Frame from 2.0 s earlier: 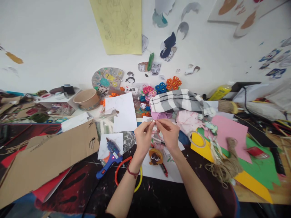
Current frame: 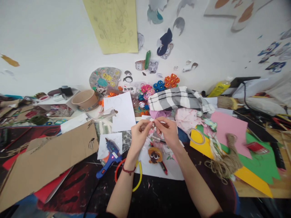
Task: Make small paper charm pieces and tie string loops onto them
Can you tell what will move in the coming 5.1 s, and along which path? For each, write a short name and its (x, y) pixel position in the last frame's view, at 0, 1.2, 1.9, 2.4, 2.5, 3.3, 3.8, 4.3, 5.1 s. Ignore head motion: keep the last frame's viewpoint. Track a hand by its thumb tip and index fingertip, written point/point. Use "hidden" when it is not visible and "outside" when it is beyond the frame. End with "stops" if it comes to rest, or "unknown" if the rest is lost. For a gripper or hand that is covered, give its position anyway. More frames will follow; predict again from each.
short thin twine piece: (154, 121) (154, 124) (154, 125) (153, 125) (153, 125) (154, 124) (153, 124) (155, 126) (156, 130)
left hand: (152, 124)/(153, 125) (156, 127)/(155, 127) (154, 127)/(154, 127) (151, 127)/(153, 128) (151, 127)/(153, 128) (152, 126)/(155, 124) (152, 126)/(151, 127) (154, 128)/(154, 127) (156, 131)/(154, 131)
right hand: (155, 122)/(154, 123) (155, 124)/(153, 126) (156, 127)/(155, 126) (155, 126)/(155, 127) (155, 126)/(155, 127) (156, 126)/(155, 126) (155, 126)/(154, 126) (156, 127)/(156, 127) (156, 132)/(156, 133)

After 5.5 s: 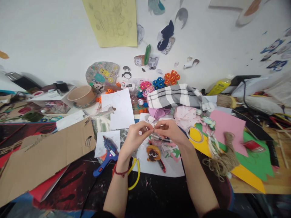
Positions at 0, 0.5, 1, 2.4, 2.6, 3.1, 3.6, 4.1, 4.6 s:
short thin twine piece: (154, 129) (153, 127) (152, 125) (154, 122) (155, 123) (157, 124) (153, 122) stops
left hand: (153, 130)/(153, 131) (151, 128)/(151, 129) (151, 128)/(152, 128) (150, 127)/(151, 129) (150, 128)/(151, 130) (156, 127)/(155, 123) (152, 125)/(150, 122) (150, 122)/(151, 123) (150, 123)/(150, 127)
right hand: (153, 131)/(154, 132) (155, 129)/(154, 130) (154, 125)/(154, 129) (159, 123)/(158, 127) (159, 122)/(159, 126) (160, 124)/(157, 122) (156, 124)/(154, 126) stops

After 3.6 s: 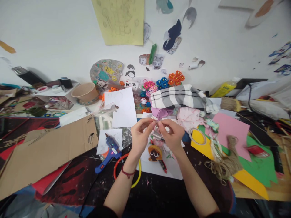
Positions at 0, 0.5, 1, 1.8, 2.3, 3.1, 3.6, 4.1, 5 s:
short thin twine piece: (156, 121) (155, 121) (156, 122) (153, 125) (152, 126) (155, 122) (155, 122) (152, 122) (157, 124)
left hand: (156, 124)/(154, 121) (154, 122)/(154, 122) (154, 122)/(154, 126) (153, 124)/(153, 128) (152, 124)/(151, 126) (152, 123)/(150, 119) (154, 122)/(152, 124) (150, 121)/(150, 124) (156, 123)/(154, 124)
right hand: (160, 123)/(158, 125) (158, 122)/(156, 125) (159, 122)/(158, 126) (155, 126)/(152, 125) (152, 128)/(152, 129) (157, 124)/(156, 124) (158, 125)/(156, 124) stops

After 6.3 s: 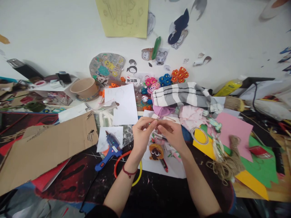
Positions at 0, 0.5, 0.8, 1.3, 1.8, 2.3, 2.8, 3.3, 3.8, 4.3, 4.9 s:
left hand: (158, 122)/(158, 123) (158, 122)/(158, 122) (158, 122)/(158, 124) (158, 122)/(158, 124) (158, 120)/(162, 119) (159, 123)/(157, 125) (157, 122)/(154, 124) (154, 120)/(153, 123) (154, 120)/(151, 125) (152, 120)/(150, 123) (144, 119)/(146, 114)
right hand: (158, 125)/(156, 124) (162, 124)/(160, 130) (164, 124)/(162, 132) (165, 124)/(162, 132) (167, 126)/(164, 133) (159, 131)/(155, 138) (157, 127)/(155, 129) (161, 125)/(157, 126) (154, 130)/(154, 126) (156, 129)/(155, 129) (152, 133)/(154, 132)

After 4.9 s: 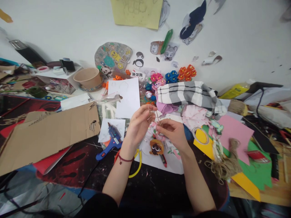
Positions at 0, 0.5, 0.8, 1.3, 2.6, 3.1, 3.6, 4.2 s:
short thin twine piece: (158, 118) (156, 112) (157, 112) (157, 112) (159, 120) stops
left hand: (151, 112)/(153, 108) (161, 119)/(156, 100) (161, 118)/(157, 101) (162, 120)/(156, 99) (161, 121)/(155, 110) (161, 119)/(159, 120) (162, 121)/(160, 122) (161, 118)/(159, 121)
right hand: (156, 128)/(158, 127) (159, 125)/(159, 125) (162, 123)/(165, 114) (163, 125)/(160, 121) (164, 124)/(162, 124) (162, 125)/(159, 123) (159, 124)/(157, 125) (161, 125)/(160, 126)

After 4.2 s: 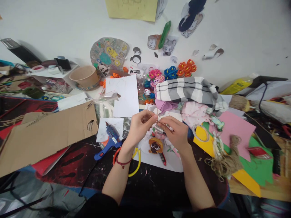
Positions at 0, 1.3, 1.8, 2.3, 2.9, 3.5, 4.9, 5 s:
short thin twine piece: (157, 120) (156, 116) (157, 115) (160, 121) (156, 119) (161, 119) (161, 111) (166, 107)
left hand: (159, 116)/(157, 120) (136, 109)/(144, 104) (144, 108)/(148, 108) (160, 119)/(160, 121) (145, 109)/(150, 107) (160, 121)/(159, 121) (160, 97)/(158, 103) (173, 92)/(166, 98)
right hand: (159, 124)/(158, 125) (162, 126)/(157, 125) (162, 123)/(157, 125) (163, 122)/(160, 130) (163, 121)/(157, 125) (164, 121)/(160, 126) (165, 119)/(162, 119) (167, 119)/(165, 120)

